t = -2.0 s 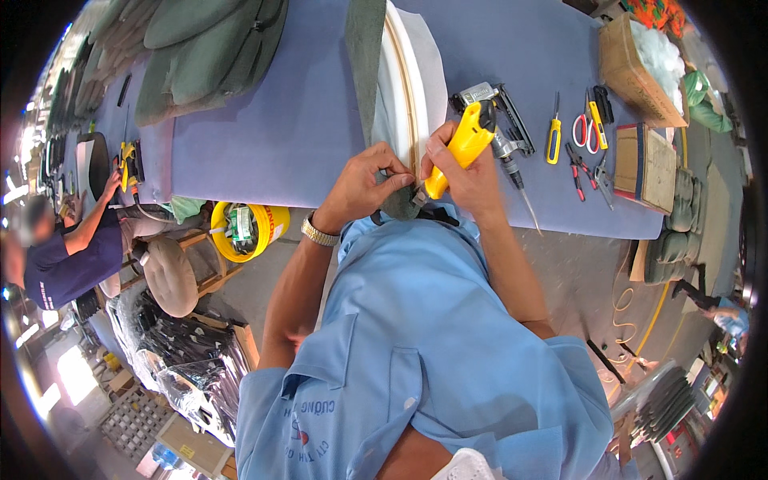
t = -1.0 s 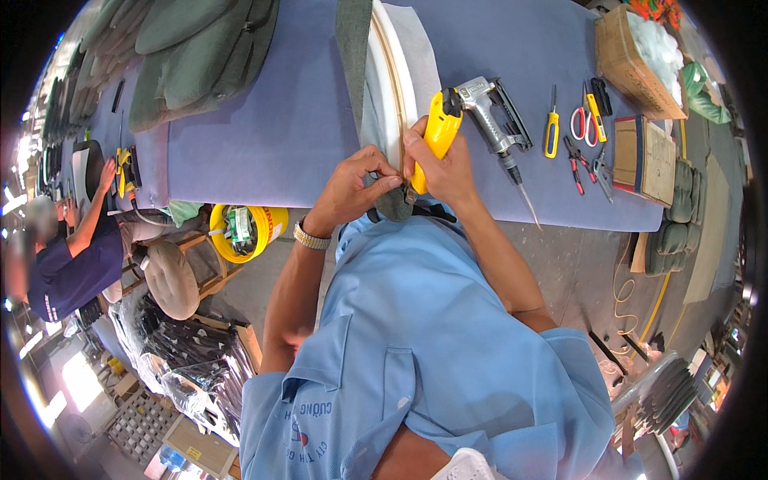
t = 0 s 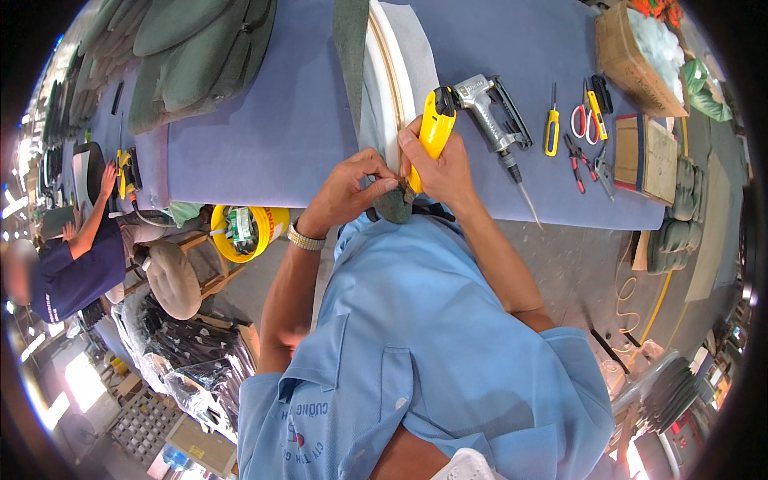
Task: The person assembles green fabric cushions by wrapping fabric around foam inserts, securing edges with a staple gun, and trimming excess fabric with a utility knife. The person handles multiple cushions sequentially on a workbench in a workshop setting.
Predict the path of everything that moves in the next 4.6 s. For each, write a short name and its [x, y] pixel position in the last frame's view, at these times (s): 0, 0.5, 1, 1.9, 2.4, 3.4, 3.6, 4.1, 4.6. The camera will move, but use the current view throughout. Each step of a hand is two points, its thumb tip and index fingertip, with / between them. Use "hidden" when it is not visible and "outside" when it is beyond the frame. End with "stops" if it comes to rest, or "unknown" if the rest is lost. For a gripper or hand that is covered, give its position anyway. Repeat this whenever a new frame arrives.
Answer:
green fabric and foam cushion: [384, 96] [381, 96] [380, 91] [379, 90] [383, 93] [387, 92] [379, 86] [364, 90] [390, 92]
large yellow utility knife: [432, 134] [424, 132] [420, 131] [416, 129] [422, 129] [448, 117] [434, 89] [367, 97] [406, 101]
left hand: [394, 185]/[391, 182] [390, 185]/[388, 183] [388, 190]/[383, 188] [388, 195]/[377, 189] [392, 194]/[383, 187] [388, 196]/[383, 191] [386, 192]/[379, 186] [286, 149]/[289, 132] [198, 172]/[179, 179]
right hand: [401, 135]/[403, 150] [395, 131]/[398, 149] [393, 131]/[394, 148] [389, 131]/[387, 144] [397, 125]/[393, 140] [431, 99]/[428, 108] [410, 87]/[413, 72] [352, 117]/[363, 81] [398, 116]/[414, 85]

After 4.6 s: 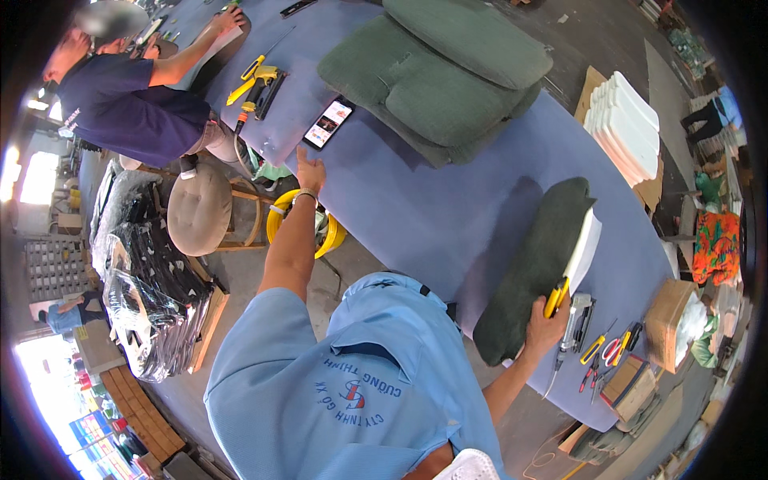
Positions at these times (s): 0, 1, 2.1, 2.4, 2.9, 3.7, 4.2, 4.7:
green fabric and foam cushion: [540, 266] [540, 269] [541, 271] [529, 249] [503, 240] stops
large yellow utility knife: [557, 296] [562, 306] [560, 311] [526, 281] [546, 276] [560, 284] stops
smartphone in dark case: [328, 122] [340, 126] [340, 117] [336, 127] [349, 209] [540, 333] [559, 387] [571, 425]
left hand: [321, 159]/[296, 146] [329, 146]/[302, 139] [358, 127]/[324, 110] [348, 141]/[318, 122] [338, 193]/[338, 183] [546, 333]/[572, 291] [621, 410]/[626, 411] [628, 412]/[629, 420]
right hand: [544, 300]/[566, 288] [548, 308]/[569, 291] [540, 305]/[569, 294] [510, 280]/[535, 263] [535, 277]/[551, 277] [518, 344]/[542, 324] [542, 399]/[561, 390] [557, 431]/[568, 430]

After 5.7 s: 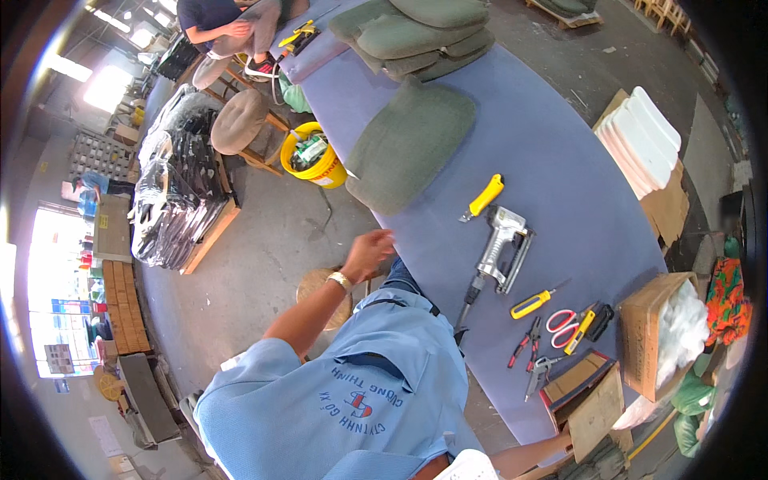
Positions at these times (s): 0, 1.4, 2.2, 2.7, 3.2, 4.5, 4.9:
green fabric and foam cushion: [408, 144] [401, 131] [352, 69] [353, 87] [376, 82] [392, 173] [393, 170]
left hand: [391, 238]/[393, 234] [332, 140]/[349, 105] [340, 29]/[355, 34] [364, 2]/[379, 27] [387, 101]/[371, 53] [420, 185]/[448, 169] [421, 183]/[443, 163]
right hand: [577, 411]/[583, 416] [424, 183]/[448, 172] [340, 67]/[348, 60] [358, 53]/[357, 37] [395, 35]/[399, 34] [438, 188]/[443, 185] [438, 179]/[444, 177]

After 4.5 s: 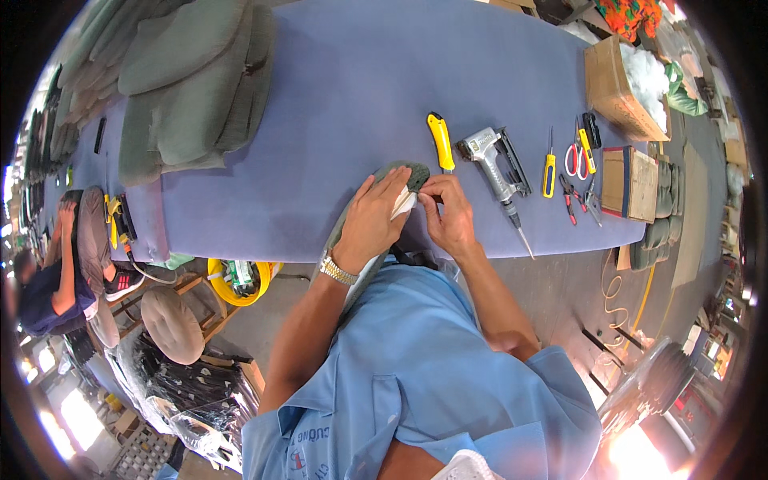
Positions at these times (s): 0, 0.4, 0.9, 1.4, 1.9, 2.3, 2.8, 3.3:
green fabric and foam cushion: [374, 234] [375, 233] [363, 257] [364, 257] [363, 257] [361, 254] stops
left hand: [402, 210]/[407, 170] [403, 209]/[399, 173] [383, 166]/[385, 159] [405, 179]/[412, 170] [405, 185]/[411, 170] [403, 183]/[409, 172] [402, 183]/[409, 174] [399, 185]/[415, 167]

